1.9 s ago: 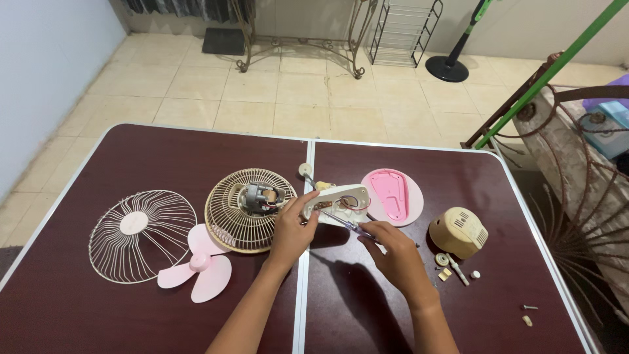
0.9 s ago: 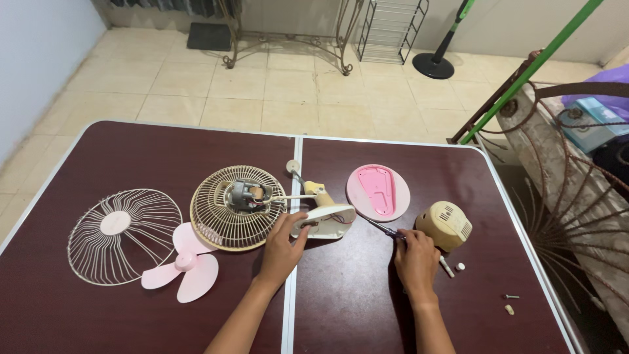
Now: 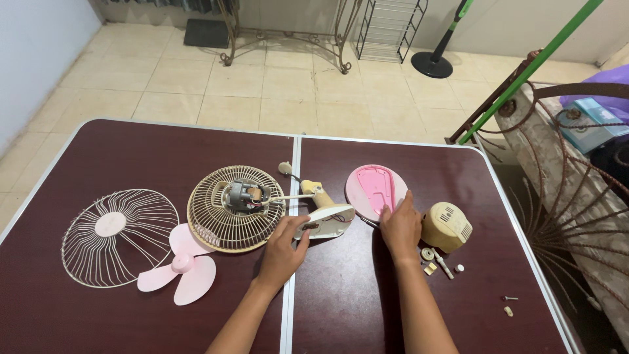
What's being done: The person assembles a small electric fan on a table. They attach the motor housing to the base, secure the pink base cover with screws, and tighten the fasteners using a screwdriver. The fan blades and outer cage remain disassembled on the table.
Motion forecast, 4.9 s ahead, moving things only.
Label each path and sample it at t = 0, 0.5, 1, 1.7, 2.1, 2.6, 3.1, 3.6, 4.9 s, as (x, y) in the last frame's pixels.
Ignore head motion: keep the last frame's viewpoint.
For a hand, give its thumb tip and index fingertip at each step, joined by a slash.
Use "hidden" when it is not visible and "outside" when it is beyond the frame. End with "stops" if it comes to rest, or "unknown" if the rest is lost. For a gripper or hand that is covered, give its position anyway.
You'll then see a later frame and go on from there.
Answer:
pink round base cover: (376, 193) (374, 193) (365, 186) (357, 201) (351, 201) (375, 201) (354, 201) (330, 206) (322, 200)
white fan stand housing with wiring: (326, 220) (327, 212) (323, 197) (324, 192) (322, 191) (319, 191) (322, 193) (302, 200) hidden
left hand: (308, 234)/(307, 217) (309, 223)/(305, 208) (306, 208)/(300, 193) (308, 205)/(300, 189) (300, 204)/(297, 187) (294, 200)/(292, 185) (299, 206)/(297, 189) (321, 225)/(303, 189) (304, 208)/(294, 190)
right hand: (385, 208)/(411, 192) (393, 203)/(423, 187) (386, 194)/(391, 184) (356, 194)/(357, 185) (356, 187)/(358, 178) (397, 188)/(390, 177) (361, 184)/(361, 175) (315, 180)/(320, 176) (347, 203)/(350, 185)

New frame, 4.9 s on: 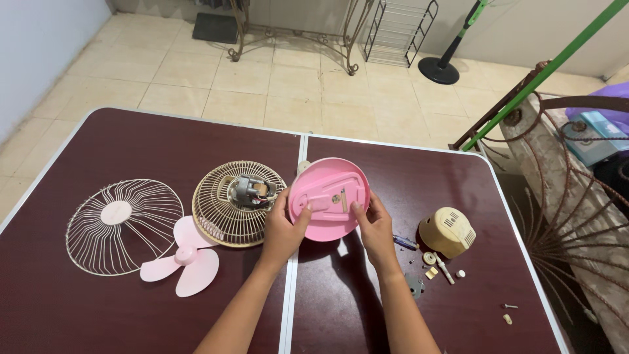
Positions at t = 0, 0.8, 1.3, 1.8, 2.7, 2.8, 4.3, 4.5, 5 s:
pink round base cover: (329, 199) (329, 203) (330, 202) (334, 206) (366, 216) (371, 216) (336, 205) (329, 204) (323, 200)
left hand: (311, 206)/(301, 188) (308, 207)/(298, 187) (316, 214)/(302, 192) (319, 216)/(308, 193) (331, 223)/(320, 196) (321, 217)/(320, 195) (320, 214)/(314, 195) (322, 215)/(310, 202) (314, 208)/(306, 194)
right hand: (354, 203)/(357, 185) (368, 196)/(356, 192) (371, 193)/(355, 197) (372, 203)/(362, 198) (378, 207)/(367, 204) (370, 205)/(366, 202) (368, 201)/(359, 198) (361, 199)/(356, 196) (349, 209)/(345, 203)

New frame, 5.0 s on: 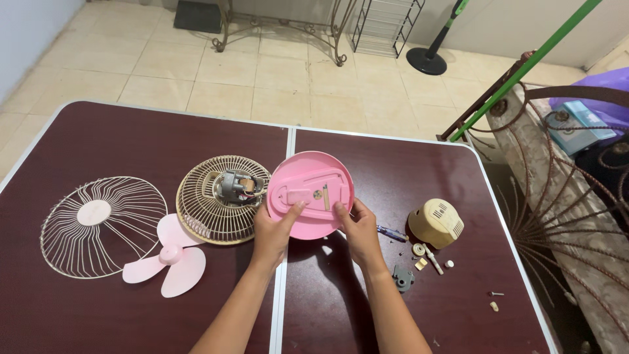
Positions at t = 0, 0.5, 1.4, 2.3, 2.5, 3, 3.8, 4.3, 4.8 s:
small metal screw: hidden hidden hidden hidden hidden hidden (328, 207) (295, 198) (299, 196)
right hand: (338, 204)/(333, 198) (335, 204)/(333, 198) (360, 248)/(363, 241) (363, 240)/(373, 221) (362, 241)/(373, 222) (396, 230)/(397, 230) (331, 214)/(327, 208) (299, 205)/(296, 194) (301, 194)/(305, 188)

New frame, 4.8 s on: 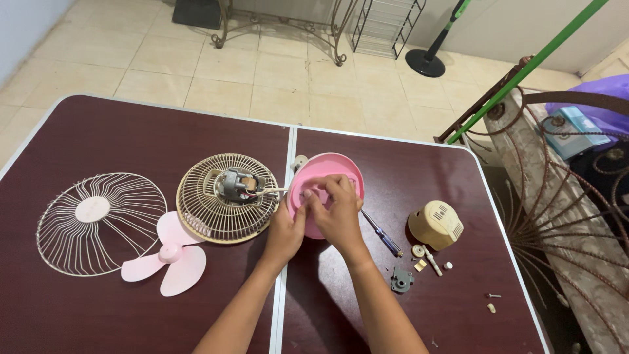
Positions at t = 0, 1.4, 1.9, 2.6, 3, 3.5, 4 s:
blue-handled screwdriver: (380, 233) (378, 230) (390, 222) (339, 223) (339, 222) stops
left hand: (304, 202)/(304, 191) (292, 196)/(301, 194) (298, 196)/(303, 192) (297, 197)/(303, 192) (297, 197)/(303, 192) (298, 199)/(303, 192) (312, 210)/(302, 193)
right hand: (305, 193)/(309, 187) (379, 232)/(387, 219) (390, 233)/(396, 228) (344, 235)/(346, 222) stops

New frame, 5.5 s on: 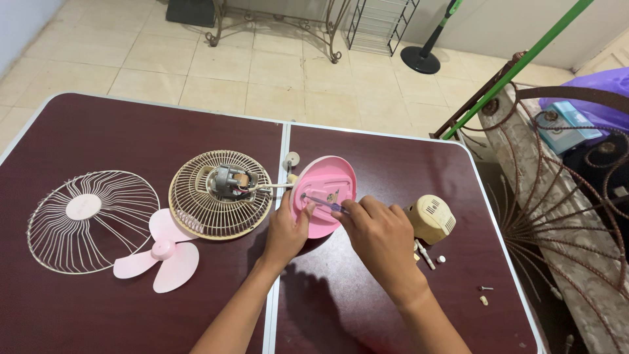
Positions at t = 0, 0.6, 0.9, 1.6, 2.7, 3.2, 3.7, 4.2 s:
left hand: (311, 205)/(306, 192) (311, 205)/(305, 192) (312, 205)/(306, 192) (312, 209)/(302, 196) (309, 207)/(299, 204) stops

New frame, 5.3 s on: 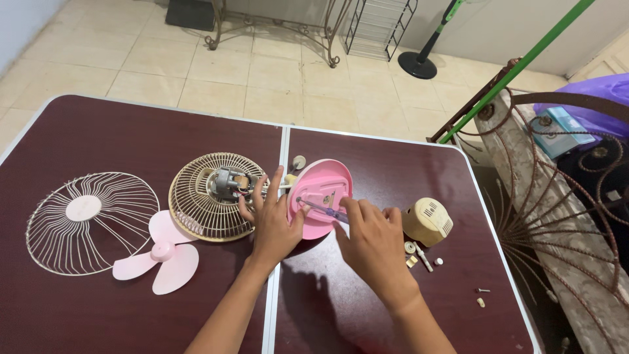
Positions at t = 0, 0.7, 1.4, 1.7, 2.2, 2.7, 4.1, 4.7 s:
blue-handled screwdriver: (327, 210) (324, 214) (327, 212) (322, 215) (324, 216) (326, 219) (331, 258) (336, 267)
pink round base cover: (321, 198) (320, 197) (321, 199) (321, 199) (321, 199) (321, 199) (312, 215) (310, 216)
left hand: (307, 209)/(296, 202) (305, 210)/(297, 199) (308, 210)/(299, 201) (306, 210)/(298, 204) (306, 211)/(296, 206) (305, 212)/(298, 204) (295, 228)/(285, 218) (289, 231)/(276, 221)
right hand: (337, 224)/(345, 204) (327, 221)/(346, 232) (332, 220)/(345, 210) (324, 226)/(336, 217) (327, 227)/(340, 228) (328, 227)/(342, 230) (342, 268)/(343, 255) (356, 279)/(363, 271)

